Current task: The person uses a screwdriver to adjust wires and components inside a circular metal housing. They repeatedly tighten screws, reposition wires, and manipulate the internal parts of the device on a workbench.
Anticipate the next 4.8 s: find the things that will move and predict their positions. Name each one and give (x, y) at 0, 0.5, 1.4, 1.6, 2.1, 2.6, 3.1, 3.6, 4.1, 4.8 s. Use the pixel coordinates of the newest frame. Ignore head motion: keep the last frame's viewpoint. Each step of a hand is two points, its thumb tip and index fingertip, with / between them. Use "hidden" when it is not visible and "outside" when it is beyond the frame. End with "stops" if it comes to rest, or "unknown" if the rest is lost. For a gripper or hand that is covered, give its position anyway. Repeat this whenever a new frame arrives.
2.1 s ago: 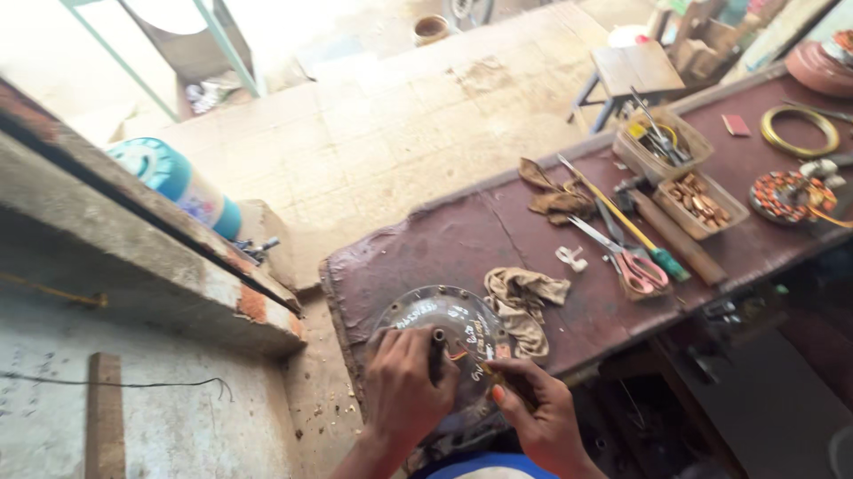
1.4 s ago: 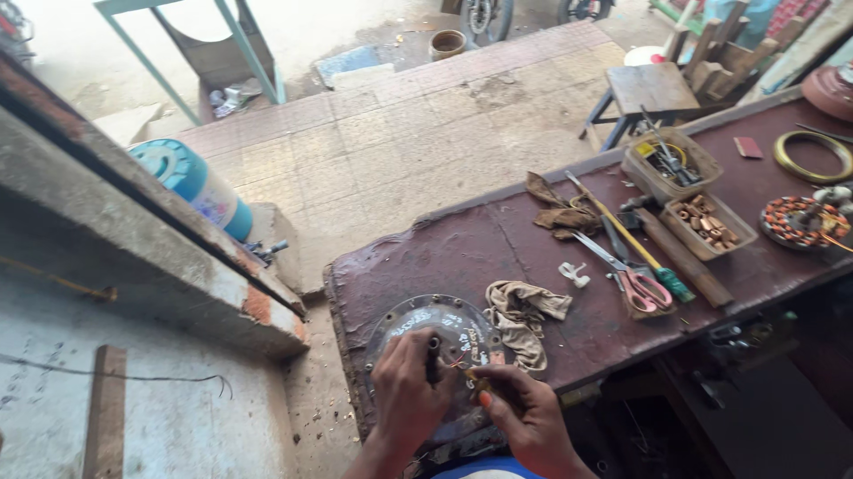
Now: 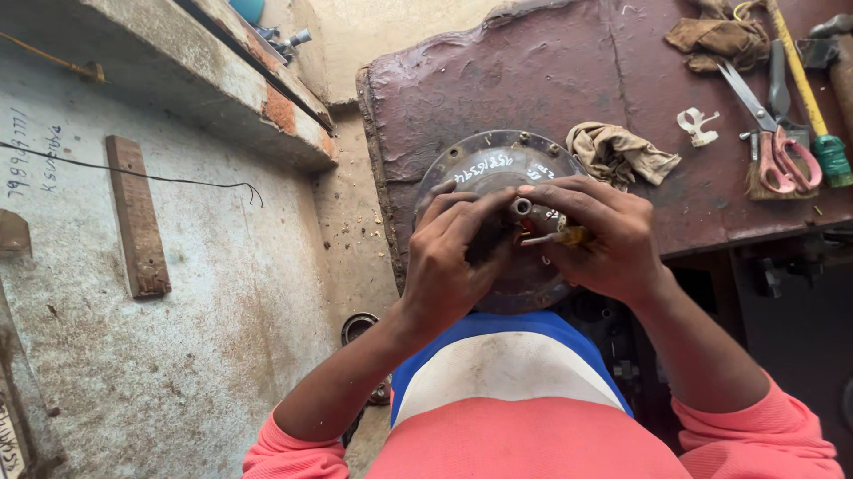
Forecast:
small yellow-handled screwdriver: (562, 236) (572, 227) (570, 216) (589, 212) (539, 266) (537, 271) (540, 274) (542, 276) (536, 276) (528, 270)
left hand: (513, 236)/(510, 191) (521, 237)/(513, 205) (514, 231)/(505, 213) (512, 234)/(505, 206) (511, 236)/(508, 198) (516, 236)/(512, 202) (513, 235)/(514, 205) (508, 238)/(509, 205) (510, 241)/(509, 207) (508, 242)/(503, 203)
right hand: (532, 234)/(531, 186) (550, 227)/(537, 192) (530, 225)/(533, 206) (558, 240)/(557, 196) (535, 284)/(537, 245) (536, 291)/(530, 253) (532, 287)/(534, 244) (537, 296)/(538, 253) (536, 294)/(525, 260) (532, 285)/(515, 256)

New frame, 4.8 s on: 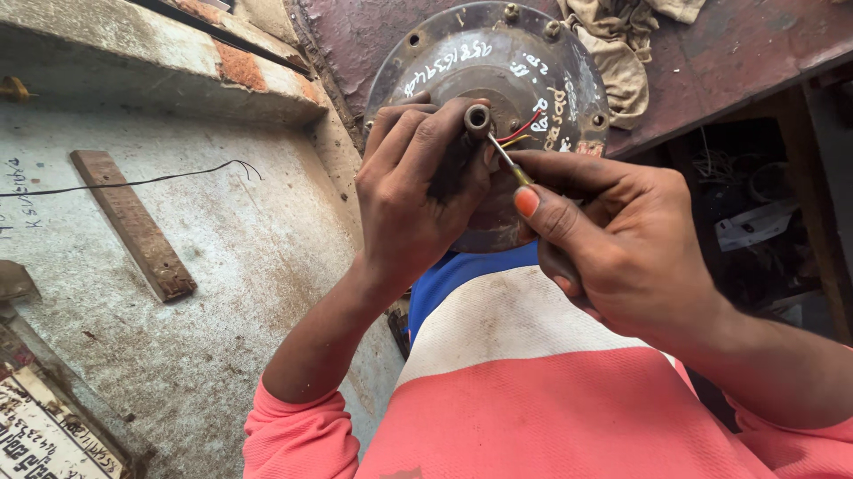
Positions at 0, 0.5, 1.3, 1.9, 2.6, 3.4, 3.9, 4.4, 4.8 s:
right hand: (530, 198)/(506, 165) (538, 196)/(526, 147) (543, 188)/(533, 157) (538, 186)/(524, 151) (544, 181)/(530, 152) (545, 185)/(527, 154) (540, 193)/(520, 153) (531, 206)/(522, 157) (523, 199)/(516, 149)

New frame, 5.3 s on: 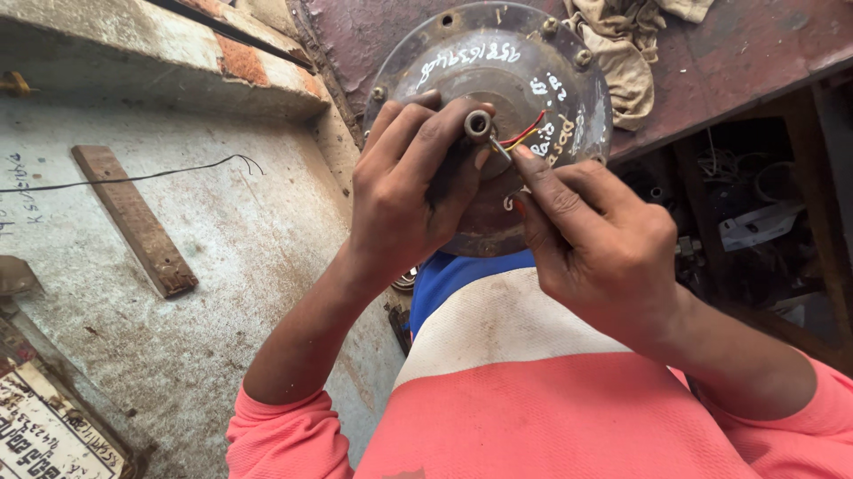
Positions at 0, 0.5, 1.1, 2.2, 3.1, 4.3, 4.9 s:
small yellow-handled screwdriver: (524, 176) (536, 179) (571, 196) (554, 209) (517, 208) (575, 145) outside
left hand: (483, 146)/(477, 101) (482, 150)/(475, 103) (505, 154)/(491, 109) (480, 153)/(487, 109) (469, 137)/(484, 107) (533, 122)/(537, 73) (524, 120)/(541, 75)
right hand: (526, 195)/(521, 148) (557, 199)/(520, 153) (569, 202)/(564, 163) (555, 225)/(551, 177) (503, 206)/(515, 162) (582, 85)/(558, 54) outside

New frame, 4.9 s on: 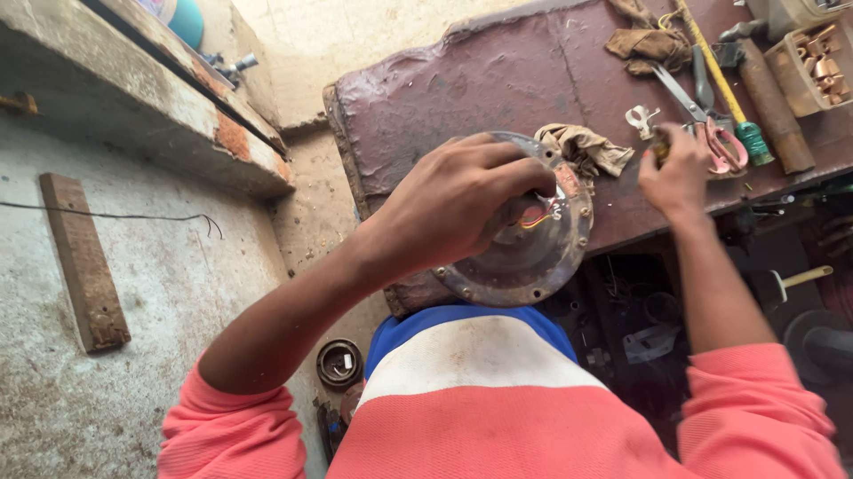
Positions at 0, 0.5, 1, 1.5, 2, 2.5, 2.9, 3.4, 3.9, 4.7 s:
round metal fan motor housing: (508, 218) (500, 219) (500, 219) (498, 214) (493, 213) (490, 218) (493, 215) (496, 219) (493, 222) (504, 221)
small yellow-handled screwdriver: (658, 144) (642, 169) stops
thin red and yellow wires: (534, 220) (524, 221) (525, 220) (525, 218) (526, 217) (541, 218) (541, 221) (540, 227) (534, 228) (519, 239)
left hand: (532, 211)/(548, 184) (499, 209)/(513, 184) (509, 196)/(516, 173) (511, 193)/(498, 175) (512, 221)/(520, 201) (521, 229)/(525, 210) (515, 233)/(521, 210) (504, 277)/(524, 255) (507, 290)/(524, 276) (504, 210)/(510, 189)
right hand: (629, 118)/(645, 91) (516, 247)/(526, 217) (517, 218)/(515, 199) (527, 220)/(513, 191) (534, 224)/(528, 204) (558, 227)/(553, 209) (527, 239)/(528, 217) (569, 235)/(589, 221) (555, 229)/(559, 216) (536, 242)/(540, 227)

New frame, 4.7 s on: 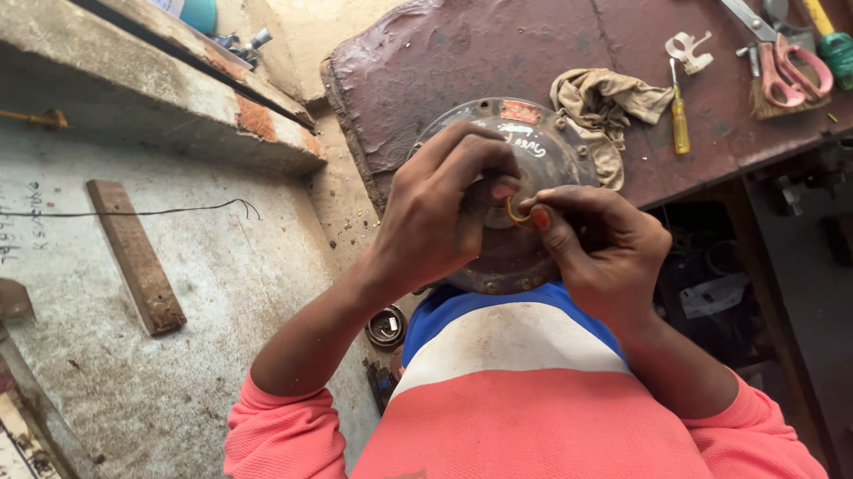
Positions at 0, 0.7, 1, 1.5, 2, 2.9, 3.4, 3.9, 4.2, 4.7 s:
thin red and yellow wires: (517, 216) (549, 218) (550, 217) (534, 207) (511, 209) (515, 207) (518, 205) (519, 206) (523, 210) hidden
left hand: (500, 184)/(502, 161) (524, 230)/(536, 207) (527, 227)/(537, 207) (515, 189)/(510, 167) (516, 185)/(513, 162) (521, 180)/(518, 160) (520, 183)/(517, 157) (521, 186)/(516, 160) (526, 189)/(513, 165) (509, 184)/(502, 166)
right hand: (545, 213)/(549, 195) (577, 223)/(573, 195) (573, 219)/(569, 202) (551, 193)/(567, 187) (524, 221)/(549, 192) (523, 215)/(535, 197) (526, 209)/(531, 195) (530, 207)/(540, 197) (524, 205)/(528, 192) (513, 217)/(521, 204)

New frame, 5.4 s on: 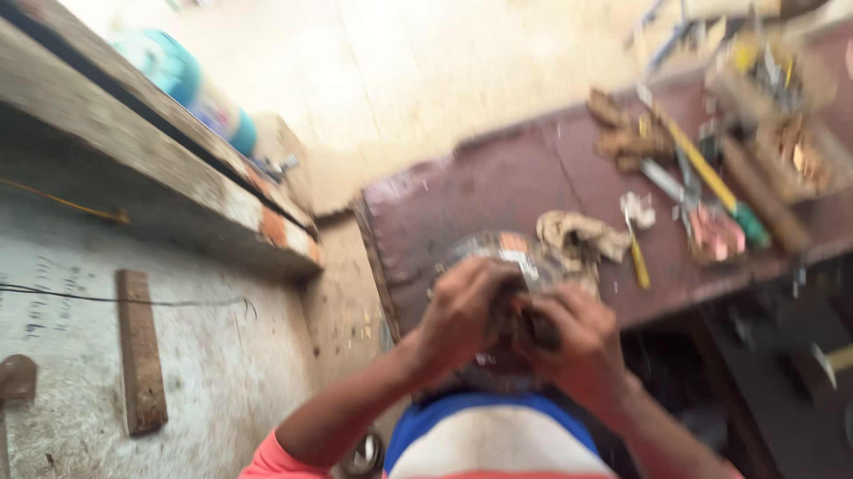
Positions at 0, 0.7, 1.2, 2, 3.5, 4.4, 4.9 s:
left hand: (516, 295)/(518, 276) (516, 282)/(517, 265) (522, 277)/(518, 255) (520, 283)/(516, 259) (511, 328)/(509, 297) (512, 333)/(509, 298) (504, 330)/(510, 299)
right hand: (513, 335)/(517, 300) (524, 309)/(522, 285) (525, 302)/(516, 289) (525, 304)/(524, 289) (530, 312)/(527, 299) (524, 321)/(532, 310) (524, 334)/(528, 320)

